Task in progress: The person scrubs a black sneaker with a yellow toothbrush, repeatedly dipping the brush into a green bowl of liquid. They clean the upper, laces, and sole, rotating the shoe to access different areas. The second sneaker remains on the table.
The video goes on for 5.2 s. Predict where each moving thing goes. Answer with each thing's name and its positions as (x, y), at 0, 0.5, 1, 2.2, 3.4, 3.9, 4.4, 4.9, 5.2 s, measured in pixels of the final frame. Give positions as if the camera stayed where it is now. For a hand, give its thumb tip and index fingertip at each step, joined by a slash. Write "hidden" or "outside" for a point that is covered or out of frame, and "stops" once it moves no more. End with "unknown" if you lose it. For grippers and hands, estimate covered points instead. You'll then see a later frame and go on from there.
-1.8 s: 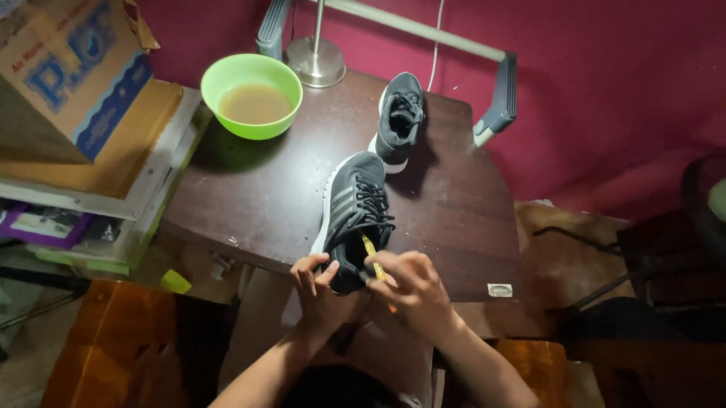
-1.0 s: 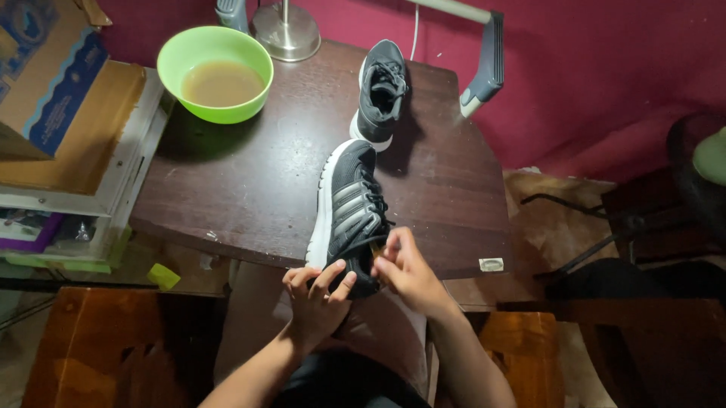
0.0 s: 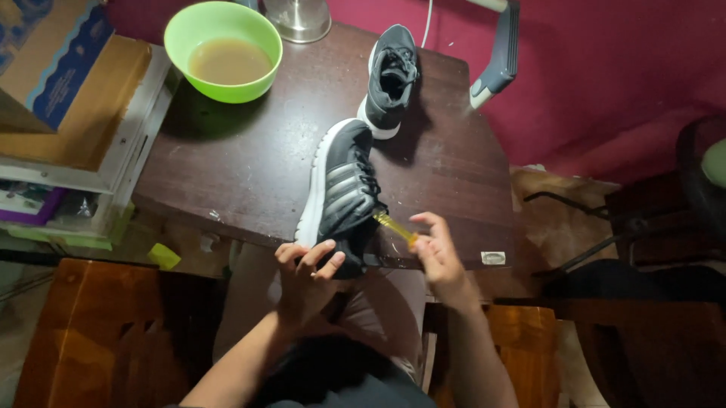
black sneaker with white sole: (340, 195) (341, 192) (339, 191) (343, 192) (342, 192) (341, 194) (337, 189) (310, 184) (311, 189)
yellow toothbrush: (403, 232) (399, 235) (396, 242) (407, 247) (397, 245) (398, 262) (403, 239) (349, 229) (342, 222)
left hand: (352, 268)/(347, 257) (341, 265)/(345, 254) (335, 259)/(339, 253) (343, 284)/(339, 257) (333, 261)/(337, 255) (334, 265)/(334, 254) (342, 257)/(340, 237) (312, 237)/(263, 211) (308, 242)/(259, 216)
right hand: (421, 244)/(416, 221) (432, 243)/(409, 233) (436, 266)/(397, 239) (450, 269)/(414, 252) (425, 244)/(405, 245) (422, 269)/(403, 266) (445, 265)/(413, 243) (394, 264)/(375, 246) (379, 257)/(367, 237)

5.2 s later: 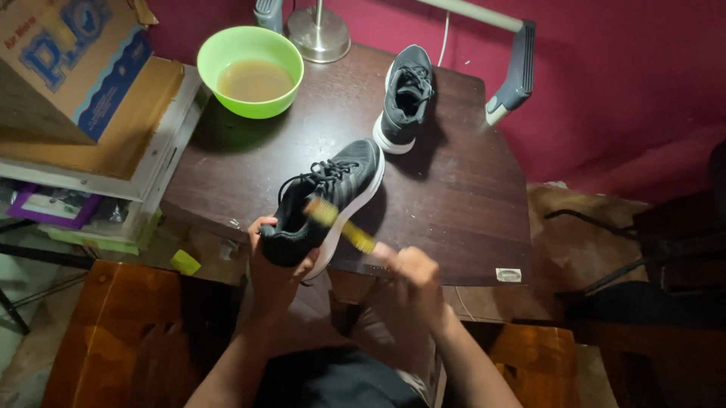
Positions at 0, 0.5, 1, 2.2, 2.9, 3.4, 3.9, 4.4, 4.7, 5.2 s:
black sneaker with white sole: (326, 201) (327, 205) (327, 200) (337, 205) (337, 205) (337, 205) (337, 205) (339, 193) stops
yellow toothbrush: (354, 233) (356, 240) (343, 243) (451, 255) (473, 265) (481, 264) (450, 264) (480, 246) (458, 230) (352, 159)
left hand: (321, 252)/(275, 225) (321, 247)/(278, 212) (331, 252)/(289, 210) (292, 277)/(270, 222) (307, 200)/(308, 184) (268, 198)/(271, 210) (365, 188)/(360, 177) (327, 230)/(319, 238) (318, 215)/(316, 227) (324, 212)/(315, 226)
right hand: (389, 269)/(378, 249) (388, 275)/(375, 267) (385, 280)/(368, 259) (458, 294)/(465, 270) (477, 307)/(480, 285) (485, 306)/(488, 285) (458, 305)/(458, 284) (481, 286)/(485, 266) (459, 271)/(462, 248) (334, 194)/(348, 176)

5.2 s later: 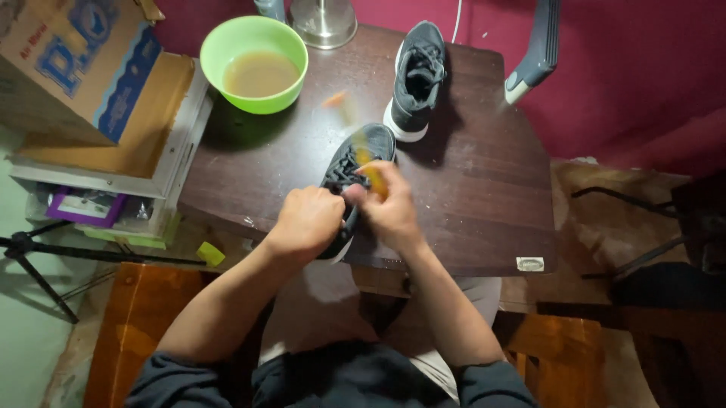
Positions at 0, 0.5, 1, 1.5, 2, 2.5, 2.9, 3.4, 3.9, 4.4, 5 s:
black sneaker with white sole: (349, 184) (348, 185) (353, 185) (351, 184) (349, 189) (348, 187) (350, 186) (350, 188) (350, 186) (352, 186) (339, 201)
yellow toothbrush: (362, 153) (305, 205) (340, 207) (457, 212) (457, 221) (440, 224) (432, 230) (432, 231) (429, 233) (432, 230) (426, 222)
left hand: (337, 207)/(328, 221) (273, 221)/(264, 235) (335, 216)/(352, 156) (332, 180)/(341, 149) (336, 176)/(382, 132) (327, 217)/(360, 138) (329, 183)/(372, 144) (330, 179)/(370, 135) (330, 202)/(374, 133) (331, 189)/(366, 125) (343, 218)/(309, 140)
right hand: (345, 191)/(358, 170) (334, 220)/(334, 216) (342, 215)/(340, 202) (436, 233)/(420, 233) (435, 241)/(421, 242) (425, 245)/(412, 246) (421, 248)/(409, 249) (421, 250)/(409, 253) (420, 251)/(408, 253) (420, 251)/(408, 253) (429, 247)/(414, 227)

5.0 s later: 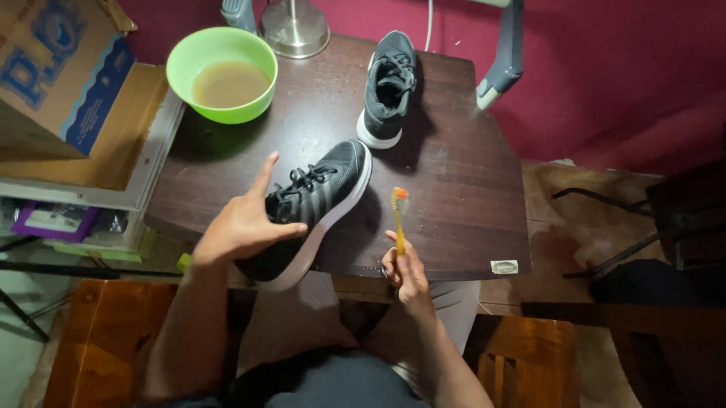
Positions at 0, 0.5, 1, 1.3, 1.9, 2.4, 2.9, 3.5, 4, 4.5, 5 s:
black sneaker with white sole: (309, 211) (283, 236) (269, 230) (266, 229) (266, 228) (268, 230) (263, 227) (282, 229) (319, 250) (310, 255) (311, 247)
yellow toothbrush: (399, 229) (362, 213) (333, 221) (300, 250) (294, 265) (287, 269) (338, 178) (370, 154) (344, 115) (253, 87) (250, 35)
left hand: (311, 229)/(276, 151) (270, 272)/(252, 194) (261, 260)/(235, 180) (249, 261)/(223, 183) (254, 257)/(229, 182) (247, 256)/(229, 183) (252, 256)/(237, 183) (276, 257)/(252, 188) (332, 292)/(362, 262) (360, 297)/(357, 261) (364, 293)/(363, 256)
right hand: (403, 254)/(388, 234) (389, 248)/(373, 223) (360, 253)/(343, 233) (328, 274)/(299, 263) (335, 281)/(310, 267) (325, 287)/(307, 276) (384, 231)/(358, 192) (401, 193)/(380, 162) (380, 150)/(354, 120) (277, 94)/(273, 90) (271, 59)/(262, 28)

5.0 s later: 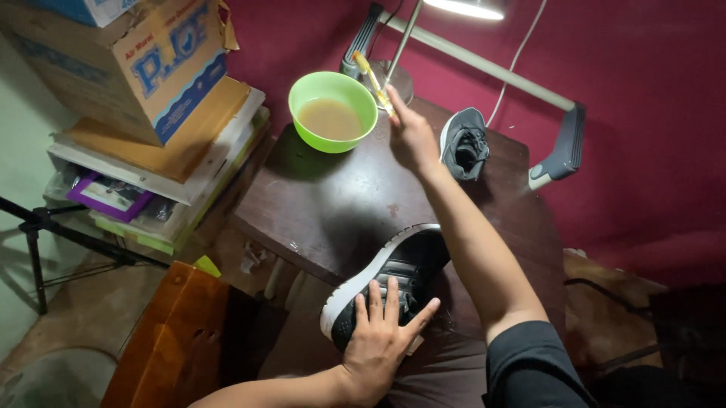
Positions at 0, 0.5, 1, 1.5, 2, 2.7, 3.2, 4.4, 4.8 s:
black sneaker with white sole: (386, 279) (384, 281) (388, 279) (408, 265) (415, 264) (415, 265) (417, 263) (425, 263) (423, 262)
yellow toothbrush: (378, 88) (368, 121) (381, 103) (511, 249) (478, 254) (443, 265) (466, 256) (477, 256) (485, 257)
left hand: (426, 334)/(440, 299) (422, 325)/(442, 298) (425, 324)/(444, 294) (423, 309)/(453, 283) (425, 308)/(454, 282) (423, 308)/(452, 280) (423, 310)/(452, 282) (424, 311)/(446, 277) (422, 310)/(446, 278)
right hand: (389, 111)/(388, 85) (377, 136)/(360, 108) (393, 126)/(391, 105) (525, 287)/(523, 264) (484, 290)/(488, 267) (466, 316)/(455, 280) (486, 295)/(477, 268) (482, 293)/(484, 271) (494, 292)/(489, 273)

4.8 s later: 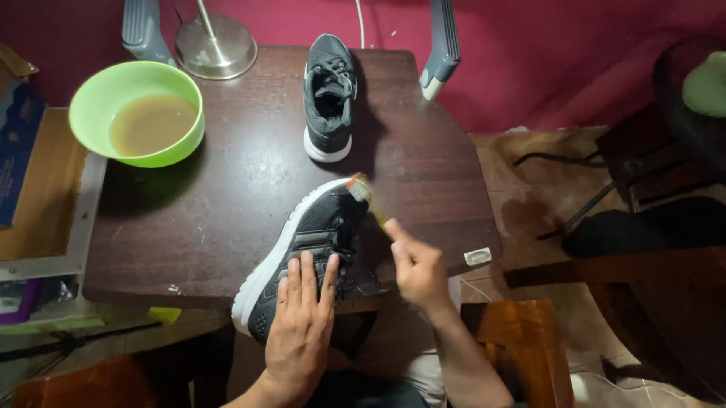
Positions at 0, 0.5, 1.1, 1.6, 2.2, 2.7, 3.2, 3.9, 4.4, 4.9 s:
black sneaker with white sole: (304, 252) (298, 236) (287, 238) (288, 243) (278, 246) (262, 239) (260, 238) (254, 239) (240, 245) (239, 240)
yellow toothbrush: (378, 211) (349, 222) (376, 169) (369, 195) (384, 184) (358, 180) (333, 218) (311, 238) (264, 263) (234, 300)
left hand: (323, 302)/(334, 259) (290, 306)/(276, 220) (275, 297)/(256, 215) (266, 302)/(254, 220) (255, 289)/(250, 210) (225, 268)/(229, 190) (226, 271)/(227, 193) (219, 268)/(212, 219) (188, 295)/(188, 271) (210, 297)/(171, 273)
right hand: (398, 244)/(389, 225) (388, 258)/(366, 233) (397, 203)/(389, 183) (390, 227)/(380, 215) (404, 220)/(394, 201) (382, 209)/(369, 190) (370, 243)/(346, 223) (349, 271)/(322, 248) (310, 286)/(276, 273) (287, 325)/(253, 310)

